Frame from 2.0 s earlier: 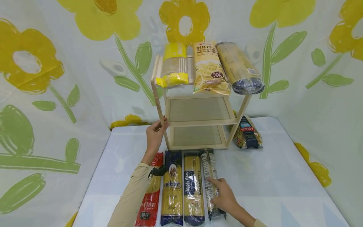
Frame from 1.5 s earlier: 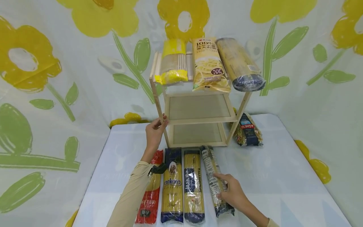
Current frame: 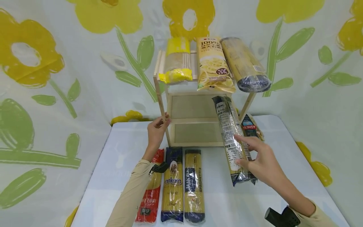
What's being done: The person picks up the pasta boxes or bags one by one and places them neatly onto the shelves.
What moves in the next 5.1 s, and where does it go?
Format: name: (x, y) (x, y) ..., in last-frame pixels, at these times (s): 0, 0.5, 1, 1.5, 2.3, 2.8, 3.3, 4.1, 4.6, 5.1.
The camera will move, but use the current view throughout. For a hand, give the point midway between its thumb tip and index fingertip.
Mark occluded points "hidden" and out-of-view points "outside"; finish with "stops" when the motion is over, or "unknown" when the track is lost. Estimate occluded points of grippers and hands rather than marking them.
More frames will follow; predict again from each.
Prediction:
clear spaghetti pack with fine print: (231, 137) (223, 114) (220, 105) (219, 103) (225, 106) stops
right hand: (233, 149) (223, 119) (219, 105) (215, 107) (241, 115) (252, 121) (254, 127) (246, 134) (245, 135) (245, 137)

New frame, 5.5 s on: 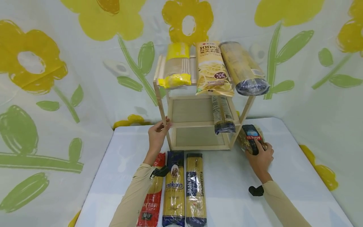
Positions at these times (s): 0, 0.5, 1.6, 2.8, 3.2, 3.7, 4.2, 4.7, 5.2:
Agnesi short pasta bag: (251, 139) (258, 147) (266, 152) (198, 102) (192, 101) (192, 102) (192, 102) (193, 103) (194, 105)
right hand: (251, 145) (263, 155) (279, 164) (203, 101) (191, 98) (189, 103) (187, 108) (191, 112) (195, 129)

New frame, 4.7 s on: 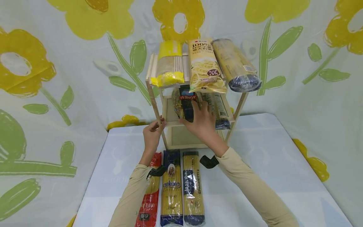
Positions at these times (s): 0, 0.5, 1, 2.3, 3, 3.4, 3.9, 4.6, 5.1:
spaghetti pack with navy label: (192, 187) (192, 187) (192, 187) (192, 186) (197, 180) (203, 171) (210, 150) (211, 133) (208, 132)
right hand: (185, 110) (190, 127) (196, 152) (189, 191) (199, 185) (205, 176) (211, 152) (212, 135) (210, 138)

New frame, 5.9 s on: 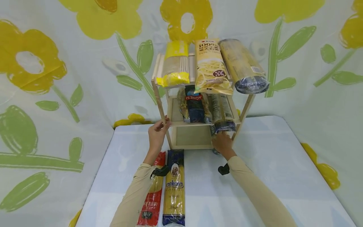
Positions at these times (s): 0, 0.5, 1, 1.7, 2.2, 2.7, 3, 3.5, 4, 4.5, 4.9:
spaghetti pack with navy label: (214, 133) (219, 138) stops
blue Ankara spaghetti pack: (175, 187) (175, 187) (175, 187) (175, 187) (175, 187) (176, 187) (175, 186) (173, 186) (177, 186) (183, 176) (187, 163)
left hand: (168, 121) (166, 125) (160, 146) (169, 172) (177, 192) (182, 195) (178, 192) (176, 193) (178, 195) (185, 184) (189, 170)
right hand: (215, 139) (220, 140) (246, 112) (246, 105) stops

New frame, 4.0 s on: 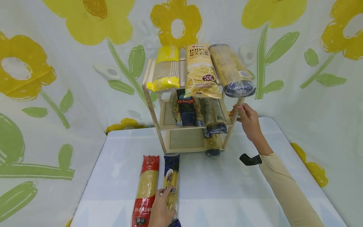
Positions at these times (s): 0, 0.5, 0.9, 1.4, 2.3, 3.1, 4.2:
blue Ankara spaghetti pack: (171, 190) (176, 180) (181, 166) (187, 150) (197, 139) stops
left hand: (172, 199) (178, 188) (182, 173) (188, 154) (196, 139) (200, 137) (193, 143)

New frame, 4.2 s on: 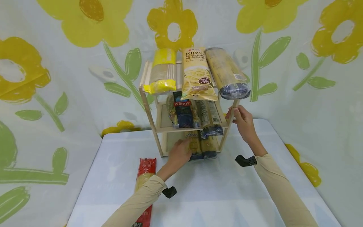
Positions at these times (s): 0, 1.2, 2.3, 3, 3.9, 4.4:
red spaghetti pack: (143, 184) (143, 184) (143, 191) (143, 192) (159, 190) (168, 176)
left hand: (190, 145) (157, 175) (142, 202) (143, 202) (159, 201) (169, 182)

